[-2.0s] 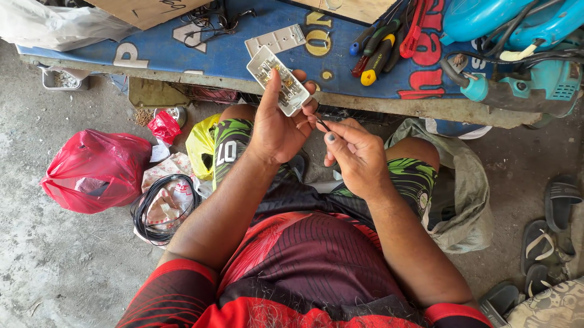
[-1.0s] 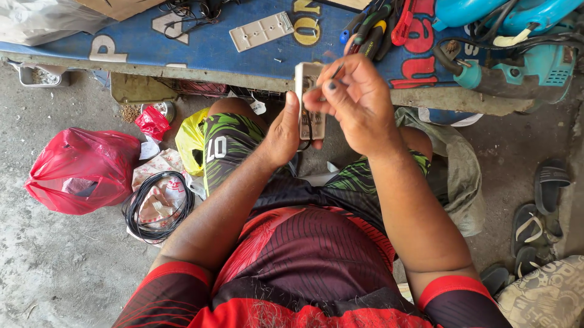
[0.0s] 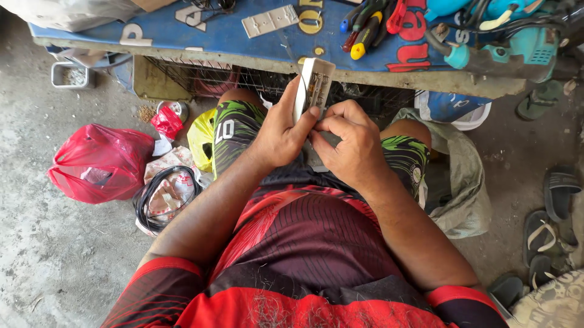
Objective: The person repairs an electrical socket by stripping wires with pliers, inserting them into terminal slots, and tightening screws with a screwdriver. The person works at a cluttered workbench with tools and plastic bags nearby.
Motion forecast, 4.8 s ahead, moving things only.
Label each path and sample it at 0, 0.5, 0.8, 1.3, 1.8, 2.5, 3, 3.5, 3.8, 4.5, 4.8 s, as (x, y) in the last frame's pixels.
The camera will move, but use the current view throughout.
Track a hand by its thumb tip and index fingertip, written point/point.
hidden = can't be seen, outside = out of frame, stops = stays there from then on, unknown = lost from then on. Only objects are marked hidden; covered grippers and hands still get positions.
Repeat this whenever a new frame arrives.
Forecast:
white socket housing: (314, 89) (320, 85) (316, 95) (290, 93) (276, 89) (268, 36) (269, 10) (286, 9) (285, 11) stops
short black wire: (299, 77) (307, 45) (307, 53) (274, 67) (254, 64) (246, 15) (256, 3) (274, 1) (274, 3) (274, 5) (275, 8)
yellow and gray screwdriver: (367, 35) (367, 35) (367, 35) (367, 35) (367, 35) (367, 35) (367, 35) (397, 15) outside outside (327, 6)
left hand: (318, 108)/(309, 69) (323, 105)/(308, 64) (318, 114)/(302, 76) (294, 101)/(297, 87) (277, 95)/(284, 90) (271, 42)/(276, 36) (272, 13)/(277, 8) (288, 14)/(292, 11) (287, 13)/(291, 12) (285, 16)/(289, 8) (285, 14)/(289, 7)
right hand: (312, 134)/(318, 126) (315, 125)/(320, 123) (314, 134)/(321, 130) (344, 74)/(351, 72) (349, 37)/(348, 23) outside (413, 47)/(417, 33) (400, 54)/(405, 33) (453, 13)/outside (361, 38)/(384, 11) (359, 41)/(380, 15)

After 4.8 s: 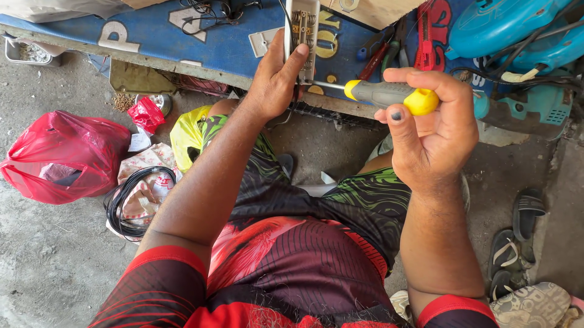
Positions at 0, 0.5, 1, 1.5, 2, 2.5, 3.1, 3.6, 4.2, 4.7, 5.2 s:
white socket housing: (302, 40) (302, 40) (304, 39) (303, 39) (305, 38) (305, 34) (301, 34) (304, 38) (314, 31) (311, 39) (311, 40)
short black wire: (291, 32) (292, 32) (294, 30) (295, 31) (297, 31) (298, 26) (290, 26) (294, 30) (304, 29) (301, 28) (309, 35)
yellow and gray screwdriver: (381, 94) (385, 90) (390, 81) (399, 70) (396, 65) (436, 78) (427, 58) (422, 77) stops
left hand: (303, 44)/(305, 30) (303, 44)/(303, 30) (304, 44)/(299, 29) (306, 43)/(301, 29) (309, 45)/(304, 30) (308, 40)/(303, 26) (300, 46)/(303, 25) (305, 42)/(308, 38) (312, 49)/(309, 35) (305, 42)/(307, 30) (317, 50)/(314, 34)
right hand: (395, 110)/(418, 83) (402, 105)/(424, 79) (395, 93)/(425, 48) (414, 68)/(432, 49) (415, 43)/(436, 34) (462, 75)/(469, 67) (412, 87)/(419, 66) (334, 85)/(336, 72) (312, 79)/(319, 73) (338, 69)/(338, 67) (342, 62)/(340, 63)

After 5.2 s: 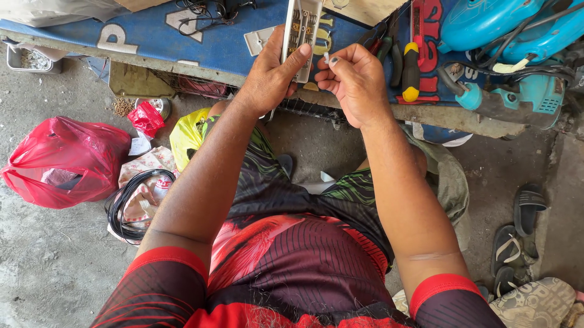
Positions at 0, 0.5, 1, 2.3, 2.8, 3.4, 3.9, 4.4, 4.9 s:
small metal screw: (327, 57) (309, 70) (304, 72) hidden hidden (302, 78) hidden hidden hidden
left hand: (309, 46)/(305, 31) (309, 47)/(310, 38) (311, 44)/(310, 38) (312, 43)/(308, 48) (311, 44)/(308, 51) stops
right hand: (334, 58)/(332, 59) (311, 70)/(313, 66) (308, 70)/(312, 67) (313, 69)/(317, 66) (311, 68)/(316, 65) (309, 77)/(314, 72) (315, 70)/(320, 71) stops

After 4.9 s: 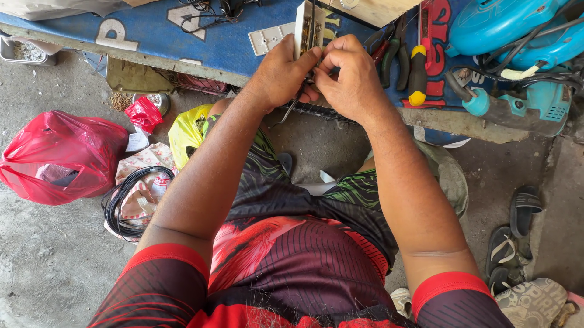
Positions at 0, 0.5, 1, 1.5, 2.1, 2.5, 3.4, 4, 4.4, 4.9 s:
white socket housing: (310, 32) (312, 37) (315, 36) (319, 45) (322, 45) (323, 43) (306, 28) (303, 28) stops
short black wire: (312, 32) (310, 40) (317, 41) (327, 35) (331, 33) (330, 38) (305, 30) (302, 30) stops
yellow and gray screwdriver: (418, 72) (418, 72) (418, 72) (418, 72) (418, 72) (418, 72) (431, 65) (377, 95) (369, 99) (358, 108)
left hand: (317, 49)/(314, 54) (306, 67)/(314, 59) (307, 74)/(306, 53) (304, 85)/(313, 47) (308, 87)/(311, 51) (306, 81)/(314, 59) (297, 63)/(309, 41) (295, 64)/(307, 43) stops
right hand: (317, 74)/(326, 74) (317, 72)/(323, 72) (318, 77)/(321, 74) (316, 84)/(319, 76) (319, 82)/(322, 74) (312, 78)/(329, 68) (422, 86)/(440, 62) (376, 114)/(408, 93) (370, 119)/(401, 95) (360, 128)/(376, 99)

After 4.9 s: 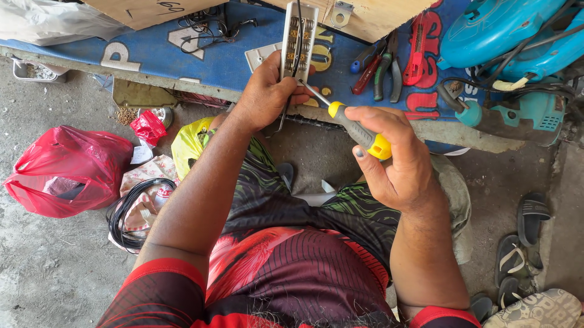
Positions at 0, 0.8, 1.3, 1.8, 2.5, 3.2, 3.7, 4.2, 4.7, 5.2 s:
white socket housing: (298, 43) (295, 39) (291, 34) (287, 43) (286, 46) (281, 38) (275, 29) (292, 69) (314, 98) (329, 111)
short black wire: (298, 47) (298, 39) (293, 36) (289, 43) (291, 43) (288, 37) (276, 29) (290, 58) (308, 82) (327, 93)
yellow and gray screwdriver: (354, 126) (343, 120) (359, 97) (362, 124) (358, 117) (359, 106) (463, 100) (417, 68) stops
left hand: (294, 79)/(302, 56) (292, 72)/(300, 56) (289, 67)/(296, 53) (289, 79)/(293, 50) (287, 79)/(290, 51) (284, 74)/(288, 46) (269, 58)/(285, 38) (273, 82)/(309, 74) (291, 106)/(332, 113) (318, 156)/(329, 111)
right hand: (357, 145)/(371, 118) (324, 124)/(374, 90) (347, 92)/(374, 77) (354, 135)/(386, 121) (361, 126)/(388, 110) (351, 109)/(382, 94) (441, 114)/(454, 108) (321, 129)/(327, 123) (312, 159)/(306, 154) (353, 145)/(350, 137)

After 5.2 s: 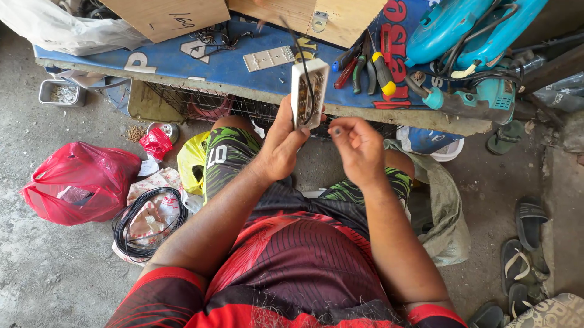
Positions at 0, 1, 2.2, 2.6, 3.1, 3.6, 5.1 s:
white socket housing: (309, 95) (296, 92) (287, 51) (287, 52) (290, 54) (285, 51) (257, 45)
short black wire: (308, 80) (293, 78) (289, 39) (288, 40) (295, 41) (290, 40) (263, 61)
yellow and gray screwdriver: (382, 72) (382, 72) (345, 122) (344, 120) (345, 120) (346, 118) (404, 65)
left hand: (303, 132)/(310, 96) (304, 123)/(301, 90) (305, 84)/(281, 44) (304, 84)/(281, 46) (304, 85)/(283, 47) (297, 84)/(279, 47) (243, 55)/(277, 50)
right hand: (333, 129)/(331, 125) (367, 103)/(374, 100) (359, 140)/(366, 123) (359, 137)/(363, 120) (362, 132)/(362, 117) (374, 115)/(355, 114) (396, 94)/(400, 70)

